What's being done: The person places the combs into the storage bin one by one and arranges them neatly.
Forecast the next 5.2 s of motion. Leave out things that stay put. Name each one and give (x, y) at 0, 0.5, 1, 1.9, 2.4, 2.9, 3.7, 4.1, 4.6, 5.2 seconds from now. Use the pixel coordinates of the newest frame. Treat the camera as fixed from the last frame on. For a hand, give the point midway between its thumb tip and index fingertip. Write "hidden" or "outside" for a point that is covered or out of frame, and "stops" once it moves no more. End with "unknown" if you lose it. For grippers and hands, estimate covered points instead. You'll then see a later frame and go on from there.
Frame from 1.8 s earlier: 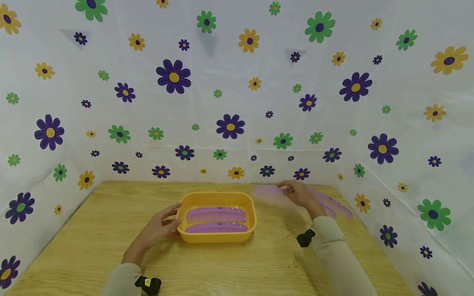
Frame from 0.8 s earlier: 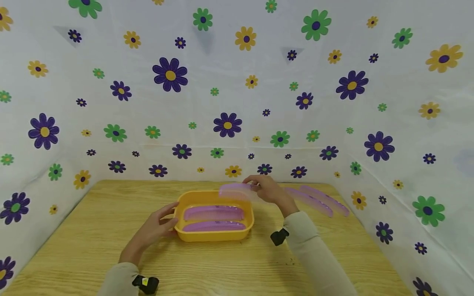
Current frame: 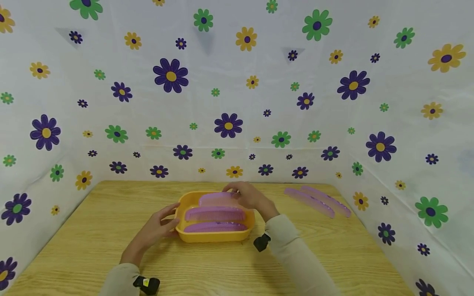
translucent purple comb: (225, 201) (218, 206) (215, 213) (215, 222) (215, 226) stops
right hand: (230, 193) (223, 197) (219, 203) (219, 213) (219, 217) (223, 215) (242, 199) (265, 193) (284, 194) (300, 198)

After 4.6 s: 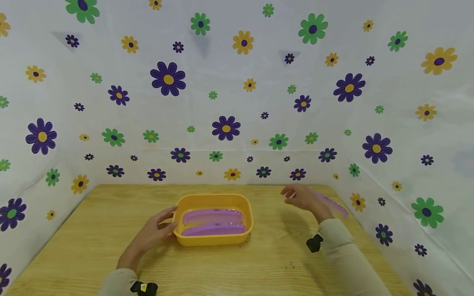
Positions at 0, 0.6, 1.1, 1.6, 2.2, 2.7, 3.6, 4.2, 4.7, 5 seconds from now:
translucent purple comb: (307, 202) (307, 202) (307, 202) (310, 202) (308, 203) (306, 204) (294, 198) (287, 195) (278, 193) (267, 193)
right hand: (282, 196) (298, 199) (309, 200) (314, 201) (316, 205) (314, 202) (301, 193) (294, 191) (284, 188) (275, 188)

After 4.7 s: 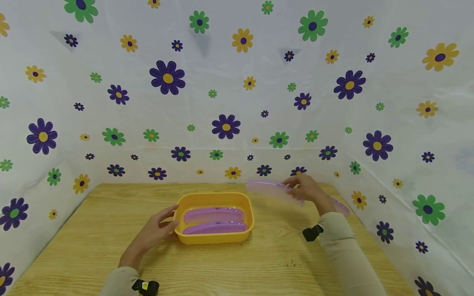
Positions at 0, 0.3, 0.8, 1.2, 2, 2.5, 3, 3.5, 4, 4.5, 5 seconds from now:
translucent purple comb: (276, 192) (266, 191) (250, 194) (238, 199) (224, 203) (219, 205) (217, 208) (215, 211) (215, 212) stops
right hand: (284, 187) (275, 186) (260, 189) (249, 192) (235, 195) (230, 196) (228, 198) (229, 201) (229, 203) (228, 203) (237, 195)

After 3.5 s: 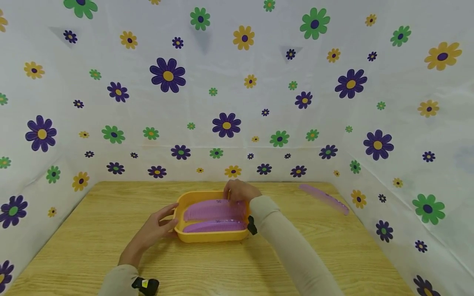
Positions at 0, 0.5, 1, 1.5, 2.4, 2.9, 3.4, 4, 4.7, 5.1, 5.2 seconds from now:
right hand: (229, 200) (229, 202) (228, 202) (238, 193) (286, 188) (308, 190) (319, 192) (326, 196) (328, 202) (329, 199) (329, 198)

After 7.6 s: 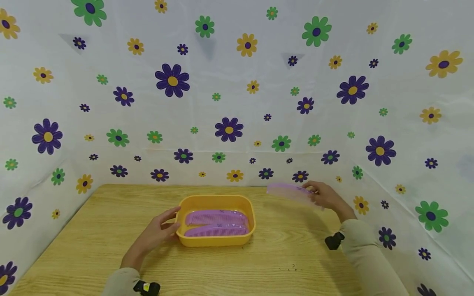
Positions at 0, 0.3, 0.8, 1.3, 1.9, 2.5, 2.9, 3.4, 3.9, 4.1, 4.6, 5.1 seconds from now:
translucent purple comb: (296, 195) (292, 194) (281, 194) (269, 195) (259, 198) (248, 201) (240, 205) (229, 210) (222, 215) (219, 216) (218, 221) (217, 225)
right hand: (304, 192) (301, 192) (290, 190) (282, 191) (272, 192) (260, 196) (252, 199) (245, 203) (239, 206) (236, 207) (234, 211) (234, 214)

